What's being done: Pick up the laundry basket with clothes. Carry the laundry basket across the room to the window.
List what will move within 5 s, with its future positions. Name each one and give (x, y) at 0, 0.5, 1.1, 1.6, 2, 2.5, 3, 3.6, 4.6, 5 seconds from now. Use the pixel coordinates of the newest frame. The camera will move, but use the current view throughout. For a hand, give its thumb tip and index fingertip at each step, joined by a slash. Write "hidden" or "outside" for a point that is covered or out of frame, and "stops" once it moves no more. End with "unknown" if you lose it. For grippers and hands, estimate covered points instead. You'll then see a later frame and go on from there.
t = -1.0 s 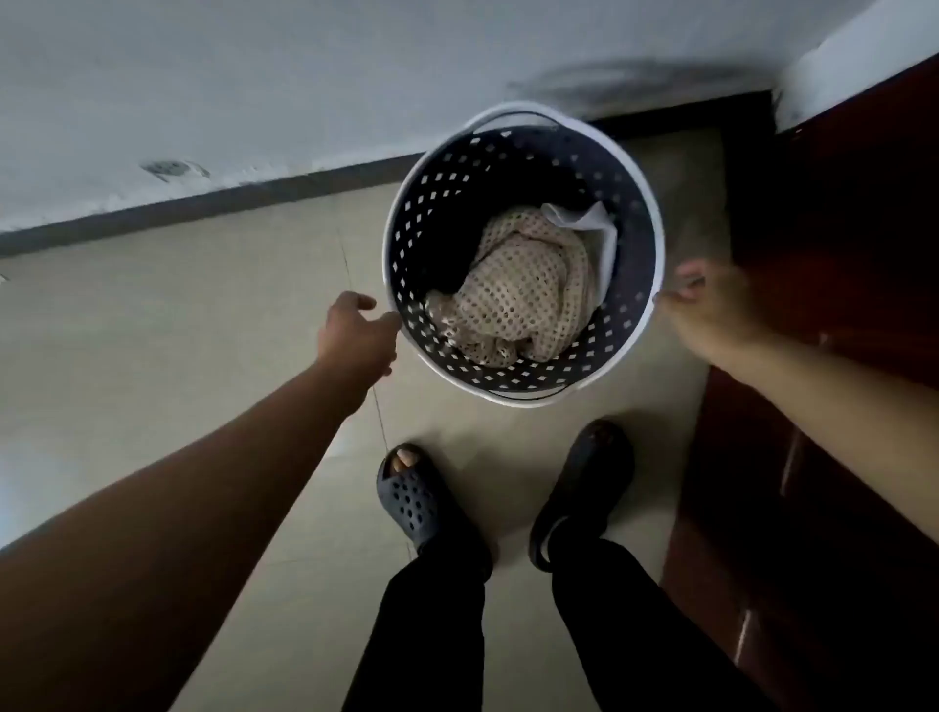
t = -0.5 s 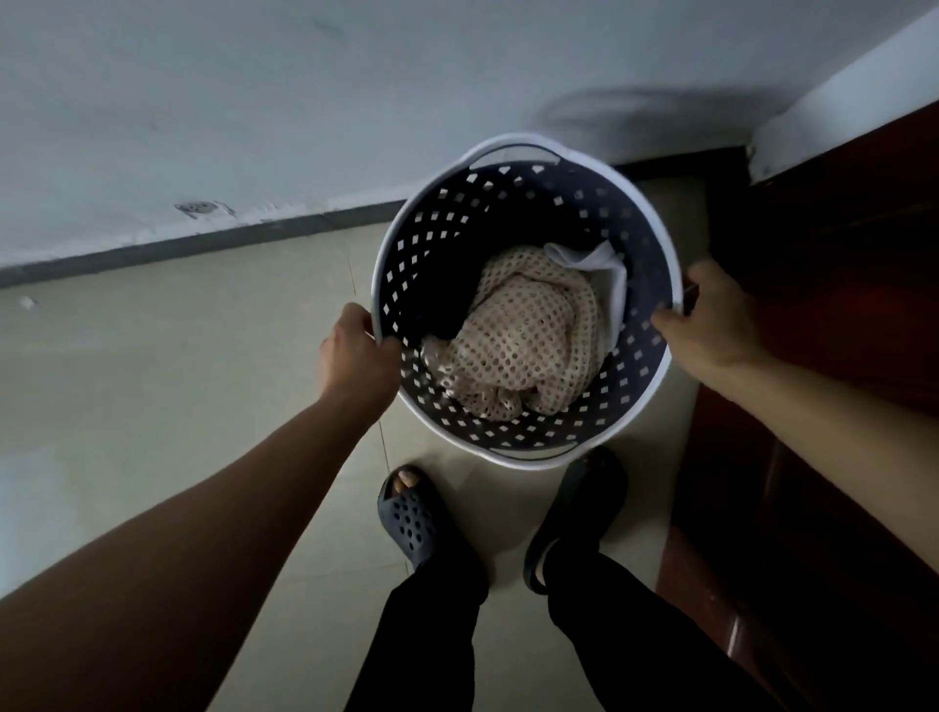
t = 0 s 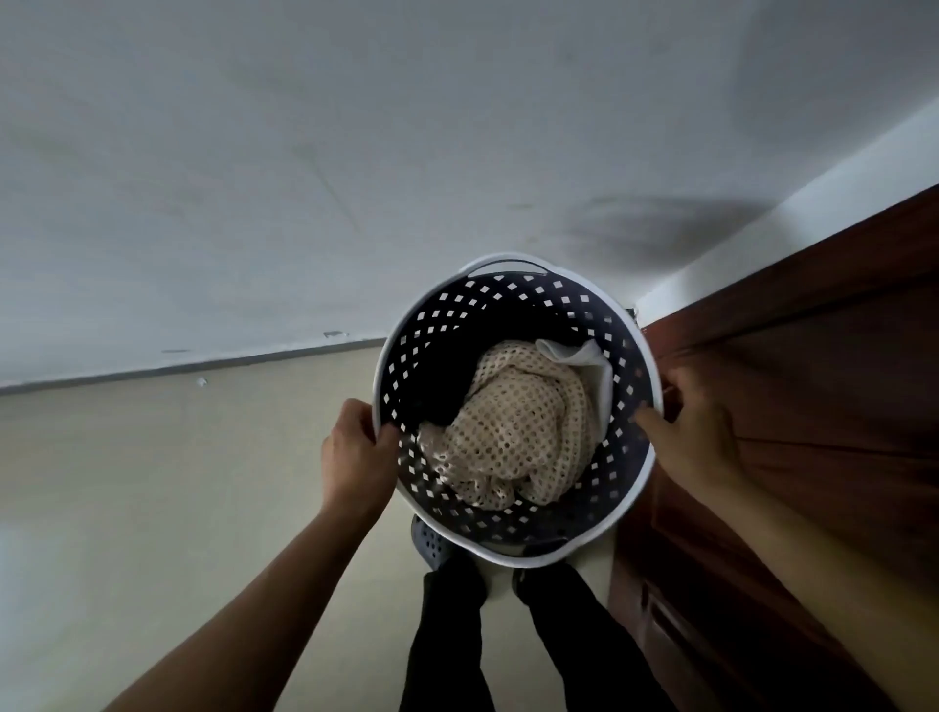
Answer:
perforated laundry basket with clothes: (518, 410) (562, 551) (180, 688) hidden hidden hidden hidden hidden hidden hidden
left hand: (385, 425)/(382, 426) (184, 586)/(189, 603) unknown
right hand: (634, 406)/(641, 389) (923, 498)/outside unknown

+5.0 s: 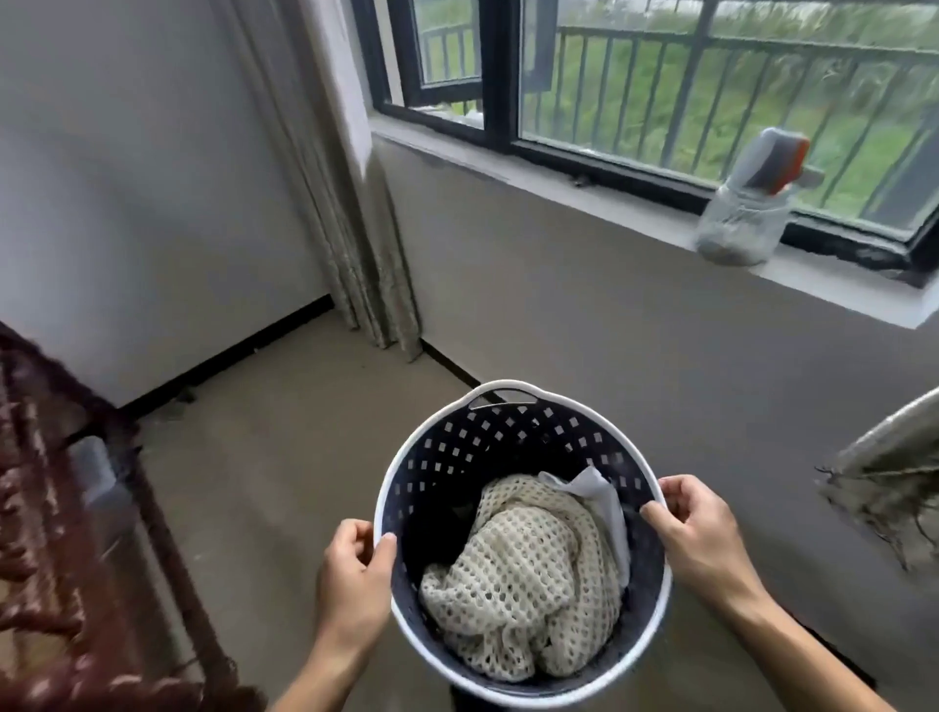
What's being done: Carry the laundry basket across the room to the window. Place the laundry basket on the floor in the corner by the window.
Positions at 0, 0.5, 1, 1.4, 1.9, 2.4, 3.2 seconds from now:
perforated laundry basket with clothes: (522, 543) (427, 338) (352, 253) (280, 240) (220, 208) (217, 216) (267, 314)
left hand: (392, 531)/(389, 545) (333, 349)/(331, 360) (283, 270)/(282, 281) (217, 270)/(215, 268) (158, 224)/(159, 227) (168, 228)/(167, 231) (236, 326)/(232, 327)
right hand: (643, 507)/(640, 504) (502, 306)/(500, 303) (401, 227)/(401, 225) (320, 214)/(319, 211) (261, 188)/(266, 189) (255, 203)/(256, 200) (295, 304)/(302, 305)

